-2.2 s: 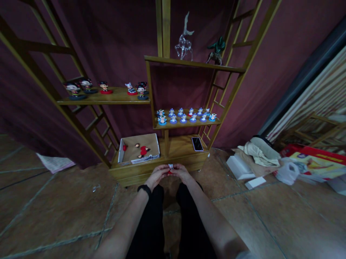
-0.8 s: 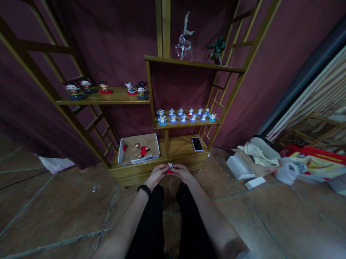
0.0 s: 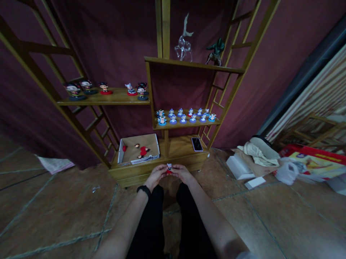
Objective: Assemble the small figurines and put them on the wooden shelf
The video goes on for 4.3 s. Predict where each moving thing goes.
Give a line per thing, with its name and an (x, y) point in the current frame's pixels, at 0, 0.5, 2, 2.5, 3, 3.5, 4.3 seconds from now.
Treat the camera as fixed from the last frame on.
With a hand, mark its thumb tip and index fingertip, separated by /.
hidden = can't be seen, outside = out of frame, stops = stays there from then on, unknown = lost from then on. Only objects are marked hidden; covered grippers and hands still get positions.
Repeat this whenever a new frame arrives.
right hand: (172, 170)/(170, 168) (172, 168)/(171, 168) (171, 169)/(170, 169) (175, 164)/(172, 165) (172, 172)/(171, 166) (173, 173)/(172, 166) (174, 175)/(171, 165)

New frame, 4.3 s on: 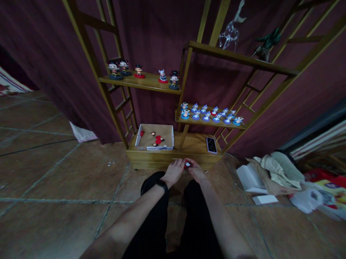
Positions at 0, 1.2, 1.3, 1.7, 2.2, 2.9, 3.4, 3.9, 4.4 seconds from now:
small white figurine with red base: (187, 165) (183, 161) (183, 161) (183, 160) (184, 158) (184, 159) (185, 163) (184, 161) (185, 159)
left hand: (183, 168)/(187, 161) (184, 166)/(184, 164) (184, 166)/(185, 164) (185, 166)/(186, 164) (186, 163)/(187, 163) (186, 164)/(184, 161) (184, 162)/(185, 160) (183, 161)/(183, 159) (186, 164)/(186, 160)
right hand: (188, 170)/(185, 160) (186, 166)/(185, 161) stops

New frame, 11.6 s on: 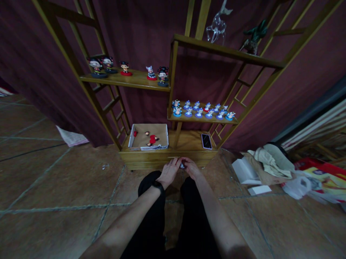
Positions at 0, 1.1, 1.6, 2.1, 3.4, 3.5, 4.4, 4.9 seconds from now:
small white figurine with red base: (182, 165) (179, 162) (179, 161) (179, 161) (178, 157) stops
left hand: (176, 169)/(183, 161) (177, 167)/(180, 159) (179, 166)/(180, 160) (180, 165)/(180, 162) (179, 161)/(180, 159) stops

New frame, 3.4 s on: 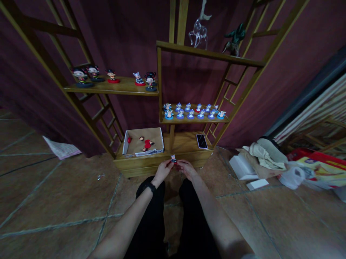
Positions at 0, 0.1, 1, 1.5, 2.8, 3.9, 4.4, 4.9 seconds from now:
left hand: (174, 164)/(175, 162) (174, 164)/(176, 162) (176, 166)/(173, 163) (176, 164)/(175, 161) (175, 166)/(177, 161) (172, 166)/(175, 163) (169, 166)/(170, 164) (168, 162)/(168, 162)
right hand: (178, 163)/(178, 162) (178, 163)/(177, 162) (177, 163)/(176, 162) (179, 161)/(177, 160) (178, 165)/(179, 161) (175, 164)/(177, 161) (170, 162)/(172, 161) (169, 161)/(171, 161)

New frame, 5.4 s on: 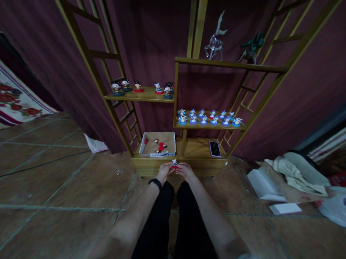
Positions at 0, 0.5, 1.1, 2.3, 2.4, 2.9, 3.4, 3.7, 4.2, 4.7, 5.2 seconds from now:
left hand: (174, 164)/(175, 163) (176, 166)/(176, 166) (181, 167)/(181, 167) (180, 165)/(179, 166) (180, 165)/(179, 166) (180, 167)/(180, 166) stops

